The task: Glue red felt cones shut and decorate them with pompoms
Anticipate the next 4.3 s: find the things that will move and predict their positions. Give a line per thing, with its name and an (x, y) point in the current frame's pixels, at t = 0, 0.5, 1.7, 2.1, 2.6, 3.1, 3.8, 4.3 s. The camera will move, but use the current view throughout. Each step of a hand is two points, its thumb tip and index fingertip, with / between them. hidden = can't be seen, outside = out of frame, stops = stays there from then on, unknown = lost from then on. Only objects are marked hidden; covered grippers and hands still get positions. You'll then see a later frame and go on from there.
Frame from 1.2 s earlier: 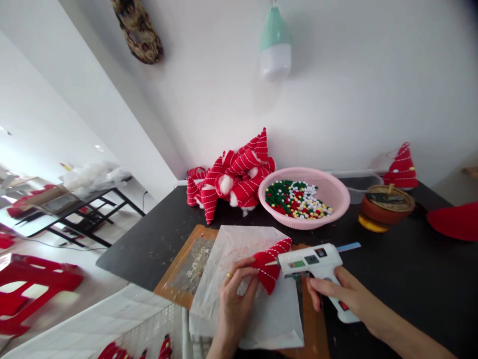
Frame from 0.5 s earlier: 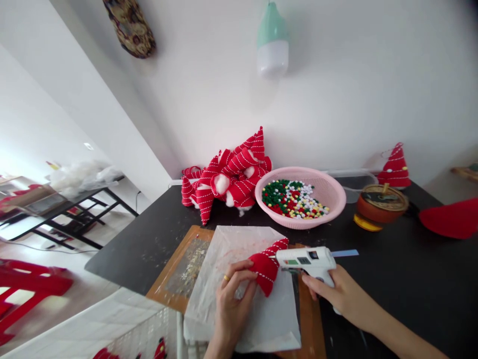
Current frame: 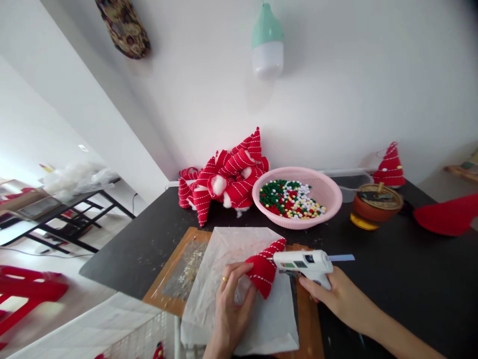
white hot glue gun: (309, 263) (310, 266) (316, 258) (316, 258) (312, 260) (310, 264) (307, 267) (317, 253)
left hand: (250, 282)/(253, 269) (259, 294)/(261, 279) (253, 270)/(263, 263) (252, 270)/(260, 270) (252, 270)/(260, 270) (252, 271)/(265, 252) (253, 272)/(271, 260) (253, 270)/(270, 261)
right hand: (301, 277)/(307, 287) (302, 280)/(309, 291) (306, 273)/(313, 289) (306, 270)/(313, 289) (302, 273)/(310, 292) (302, 277)/(301, 283) (299, 282)/(298, 287) (306, 262)/(306, 279)

